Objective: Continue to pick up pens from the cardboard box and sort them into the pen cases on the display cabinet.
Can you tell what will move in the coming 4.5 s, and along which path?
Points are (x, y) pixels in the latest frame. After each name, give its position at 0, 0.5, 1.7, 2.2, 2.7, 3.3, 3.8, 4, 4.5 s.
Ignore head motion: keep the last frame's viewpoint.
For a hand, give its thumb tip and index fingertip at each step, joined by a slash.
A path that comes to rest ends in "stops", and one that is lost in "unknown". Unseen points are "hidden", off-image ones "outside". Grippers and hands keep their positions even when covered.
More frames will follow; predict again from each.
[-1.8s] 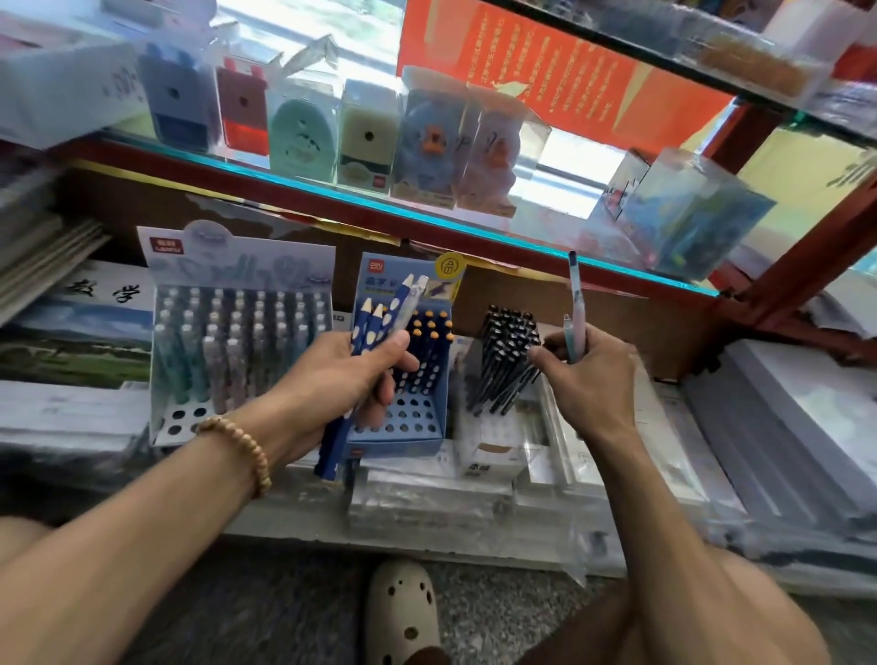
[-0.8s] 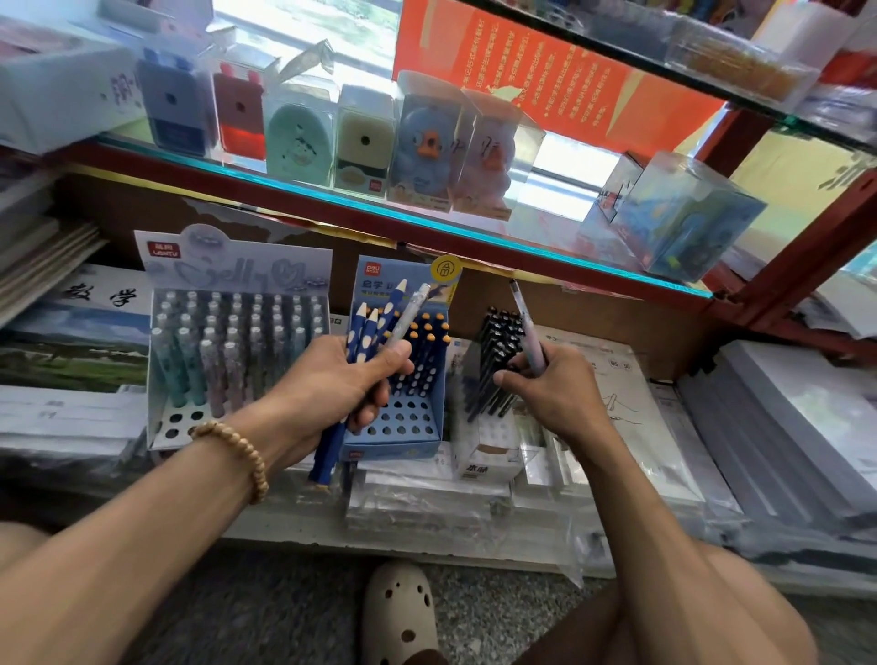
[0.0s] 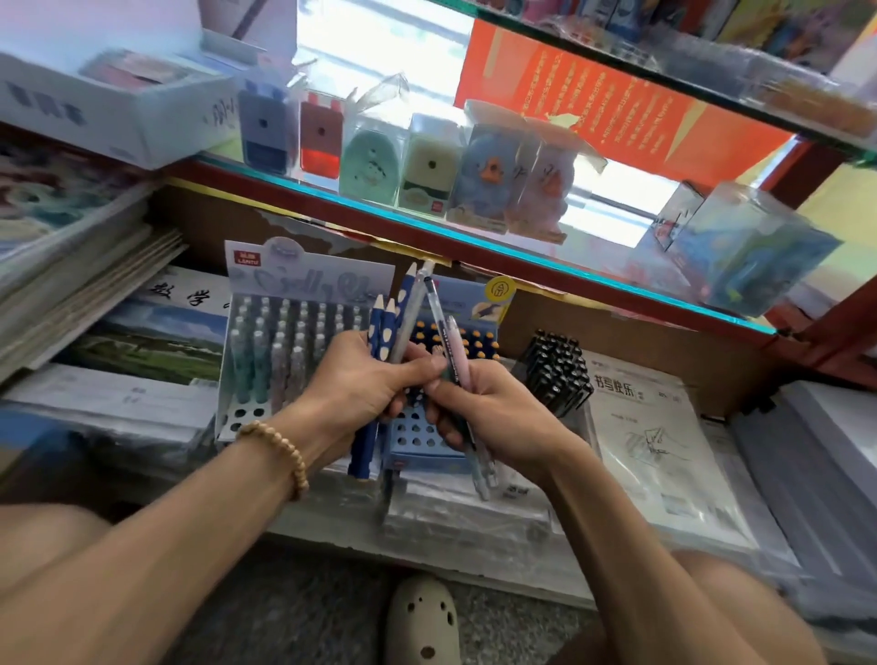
teal gel pen: (462, 418) (404, 357) (282, 342) (259, 358) (253, 370) stops
pink gel pen: (469, 391) (474, 378) (311, 305) (278, 313) (272, 327) (257, 339) (268, 339) (361, 318) (560, 323)
black gel pen: (445, 343) (458, 330) (290, 250) (243, 262) (231, 281) (218, 308) (207, 326) (244, 303) (446, 335)
white gel pen: (406, 329) (313, 293) (53, 270) (61, 270) (74, 271) (46, 263) (99, 256) (115, 258) (367, 316)
blue spotted pencil: (386, 357) (302, 333) (27, 316) (32, 323) (44, 323) (28, 313) (86, 300) (98, 300) (337, 343)
blue spotted pencil: (374, 387) (303, 359) (7, 354) (19, 358) (34, 356) (17, 352) (75, 339) (92, 336) (318, 374)
blue spotted pencil: (366, 384) (294, 359) outside outside (10, 352) outside (56, 334) (75, 334) (306, 371)
left hand: (442, 362)/(432, 368) (351, 306)/(355, 315) (90, 276)/(102, 313) (89, 277)/(108, 311) (103, 278)/(118, 310) (96, 275)/(86, 302) (146, 281)/(142, 297) (161, 280)/(165, 285) (391, 357)/(382, 360)
right hand: (425, 380)/(428, 408) (431, 355)/(406, 362) (265, 317)/(268, 313) (241, 341)/(241, 336) (238, 354)/(235, 350) (226, 359)/(232, 355) (218, 356)/(230, 379) (305, 300)/(301, 326) (499, 304)/(502, 303)

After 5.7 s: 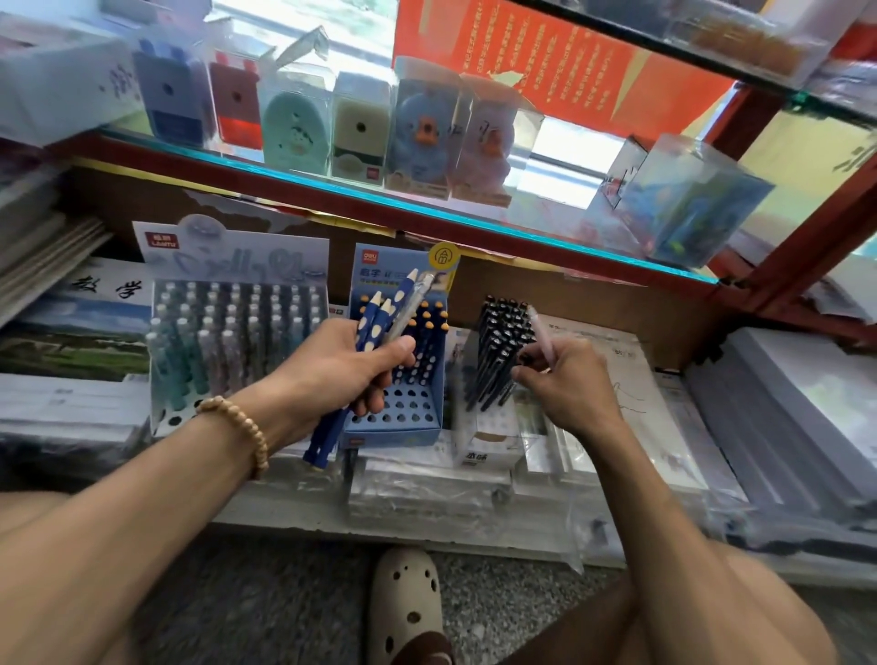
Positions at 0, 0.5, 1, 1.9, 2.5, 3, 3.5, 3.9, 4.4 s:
pink gel pen: (545, 350) (495, 338) (348, 345) (241, 356) (203, 393) (218, 374) stops
black gel pen: (504, 380) (484, 390) hidden hidden hidden hidden hidden hidden hidden
white gel pen: (397, 326) (385, 304) (270, 286) (26, 289) (18, 296) (72, 348) (216, 341) (278, 308) (266, 355)
blue spotted pencil: (367, 357) (355, 344) (233, 325) (4, 350) outside (34, 396) (128, 410) (107, 406) (87, 405)
blue spotted pencil: (352, 381) (339, 369) (221, 362) outside outside (0, 435) (92, 445) (78, 441) (78, 452)
blue spotted pencil: (341, 376) (329, 365) (208, 358) outside outside outside (72, 444) (58, 439) (55, 438)
left hand: (410, 340)/(413, 362) (407, 328)/(400, 335) (300, 325)/(299, 329) (43, 295)/(82, 333) (29, 297)/(78, 335) (83, 334)/(133, 363) (185, 374)/(204, 382) (139, 338)/(168, 366) (118, 341)/(157, 366)
right hand: (512, 367)/(516, 358) (466, 345)/(474, 351) (333, 356)/(349, 363) (248, 326)/(248, 332) (198, 370)/(194, 378) (159, 268)/(162, 299) (273, 265)/(256, 272) (307, 265)/(325, 258) (273, 322)/(277, 313)

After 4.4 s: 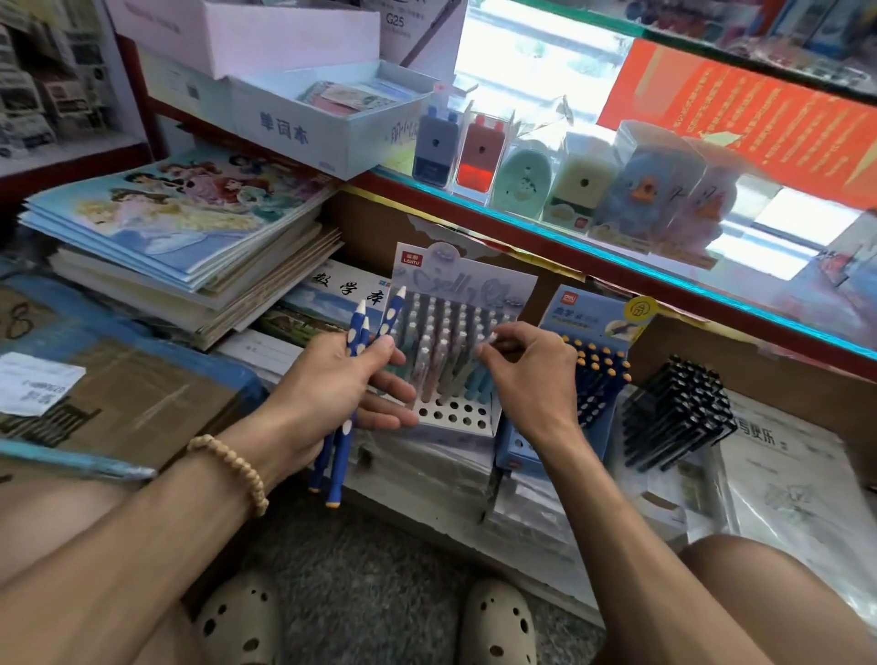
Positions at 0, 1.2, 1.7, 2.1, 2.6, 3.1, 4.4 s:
blue spotted pencil: (359, 377) (445, 391) (521, 378) (566, 363) (572, 384) (542, 387) (532, 380)
blue spotted pencil: (348, 411) (381, 396) (411, 399) (447, 424) (457, 408) (438, 404) (467, 378)
blue spotted pencil: (337, 396) (372, 389) (401, 387) (440, 413) (445, 394) (415, 393) (398, 386)
left hand: (389, 334)/(405, 358) (452, 354)/(448, 369) (474, 367)/(469, 386) (506, 386)/(506, 411) (475, 325)/(499, 385) (459, 313)/(474, 372) (456, 323)/(441, 346)
right hand: (479, 340)/(482, 332) (450, 403)/(453, 405) (553, 382)/(564, 390) (595, 344)/(590, 341) (582, 369)/(583, 380) (552, 374)/(557, 391) (544, 342)/(539, 383)

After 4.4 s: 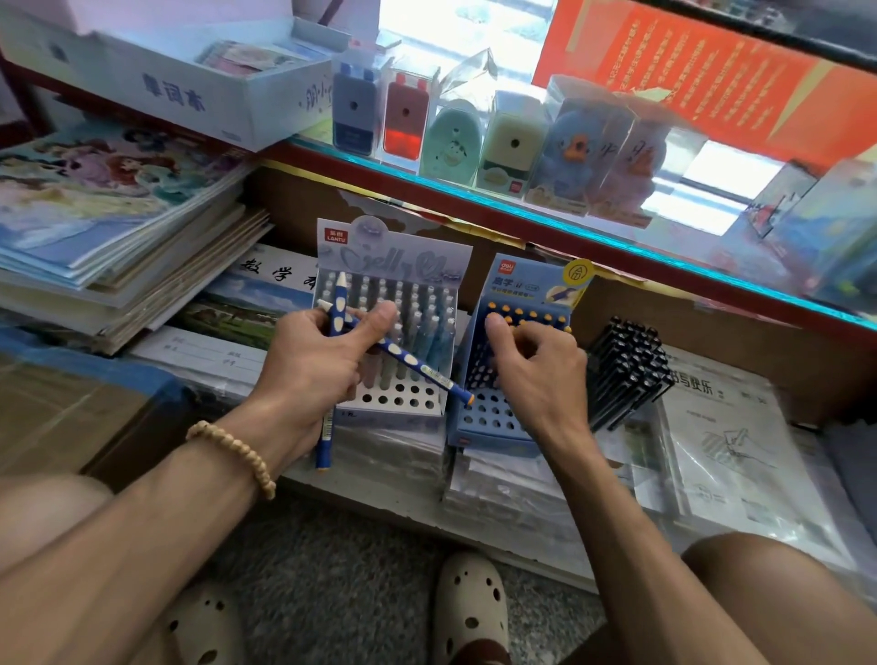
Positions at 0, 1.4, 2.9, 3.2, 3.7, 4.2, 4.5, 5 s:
blue spotted pencil: (406, 358) (515, 360) (506, 367) stops
blue spotted pencil: (332, 373) (423, 376) (452, 350) (476, 344) (550, 337) (539, 367) (523, 365) (517, 365)
left hand: (390, 300)/(377, 327) (412, 326)/(427, 354) (408, 338)/(409, 338) (434, 348)/(436, 343) (479, 383)/(480, 392) (490, 432)/(479, 428) (494, 449)/(478, 443) (487, 457)/(473, 453)
right hand: (489, 313)/(488, 357) (522, 338)/(524, 356) (519, 341)/(516, 359) (514, 327)/(496, 335) (550, 330)/(552, 332) (528, 353)/(536, 369) (514, 354)/(524, 368) (512, 366)/(524, 365)

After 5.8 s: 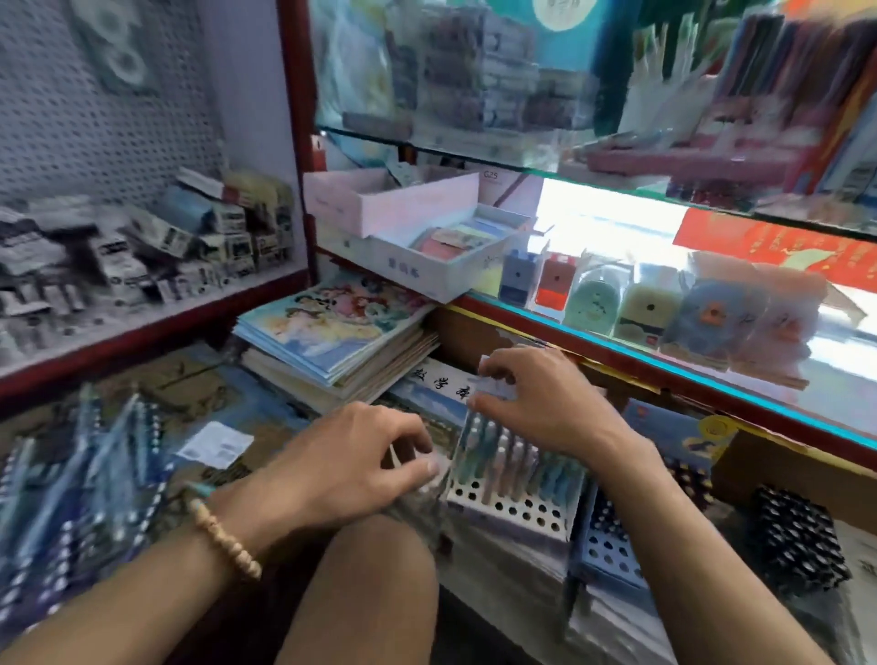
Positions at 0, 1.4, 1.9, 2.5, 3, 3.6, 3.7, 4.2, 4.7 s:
bunch of blue and black pens: (55, 555) (1, 547) outside (1, 579) (33, 576) (42, 594) (22, 609) (7, 600) outside
bunch of blue pencils and pale pen: (137, 528) (105, 530) (129, 544) (137, 519) (127, 530) (157, 530) (154, 535) (141, 516) (141, 502)
pile of teal and blue pens: (103, 473) outside outside outside outside stops
left hand: (447, 459)/(435, 455) (32, 535)/outside outside outside (58, 578)/outside (35, 580)/outside (0, 606)/outside outside outside
right hand: (460, 394)/(469, 366) (70, 442)/(106, 412) outside (72, 478)/(105, 422) (66, 559)/(145, 444) (97, 554)/(157, 478) (89, 566)/(153, 481) (116, 549)/(147, 491) (141, 513)/(149, 494)

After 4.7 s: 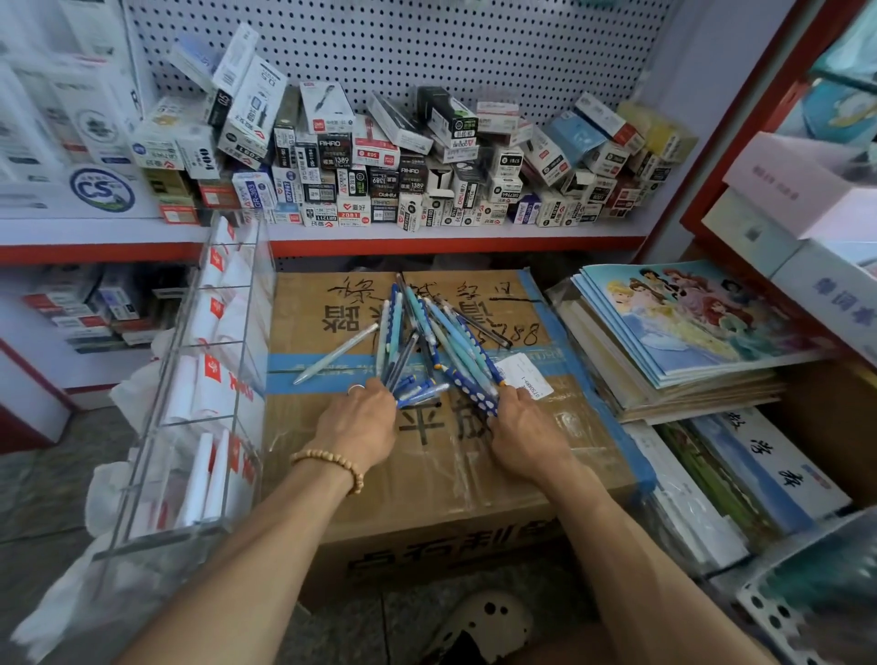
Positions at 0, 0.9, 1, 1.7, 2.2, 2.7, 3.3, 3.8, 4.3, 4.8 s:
bunch of blue and black pens: (388, 400) (399, 370) (395, 384) (419, 400) (422, 397) (437, 380) (565, 343) outside outside outside
bunch of blue pencils and pale pen: (486, 403) (509, 389) (506, 386) (505, 351) (512, 345) (579, 301) (869, 340) outside outside hidden
black gel pen: hidden hidden hidden hidden hidden (507, 318) (707, 358) outside outside hidden
left hand: (377, 414)/(376, 398) (403, 388)/(399, 393) (412, 392)/(414, 394) (445, 412)/(452, 403) (465, 399)/(466, 392) (472, 372)/(493, 366) (655, 308)/(627, 338) outside outside outside
right hand: (492, 416)/(497, 402) (498, 367)/(493, 383) (492, 366)/(484, 376) (483, 333)/(481, 334) (493, 317)/(489, 321) (550, 282)/(546, 288) (826, 313)/(806, 320) outside outside unknown

